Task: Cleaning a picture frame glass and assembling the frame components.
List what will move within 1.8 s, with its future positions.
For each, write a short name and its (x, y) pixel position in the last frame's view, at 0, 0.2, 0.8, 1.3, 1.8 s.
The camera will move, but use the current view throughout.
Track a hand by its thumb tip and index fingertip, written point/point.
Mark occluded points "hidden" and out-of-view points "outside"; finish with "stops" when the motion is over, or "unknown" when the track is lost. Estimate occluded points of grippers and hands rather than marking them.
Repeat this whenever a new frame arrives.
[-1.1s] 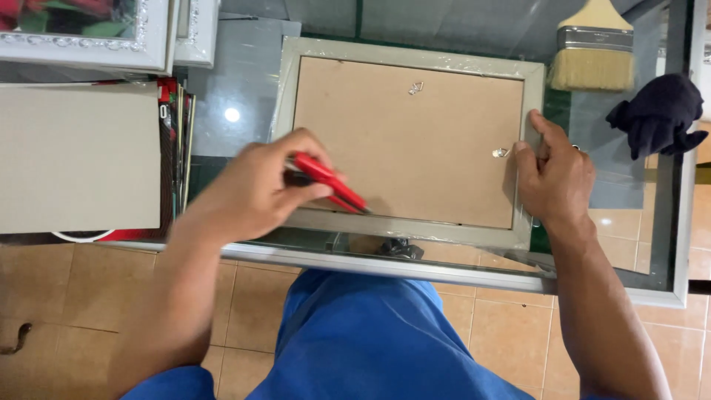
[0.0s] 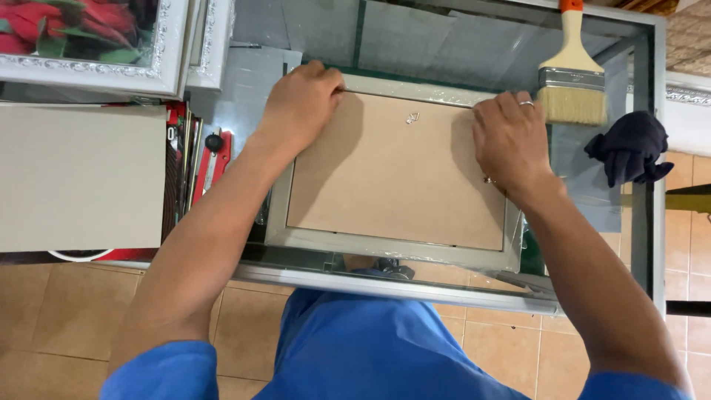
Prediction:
left hand: (331, 93)/(333, 91) (329, 88)/(332, 86) (320, 95)/(324, 102) (296, 160)/(286, 168) (323, 219)/(324, 228)
right hand: (480, 117)/(481, 112) (472, 108)/(478, 104) (495, 122)/(498, 126) (511, 178)/(518, 186) (468, 239)/(469, 239)

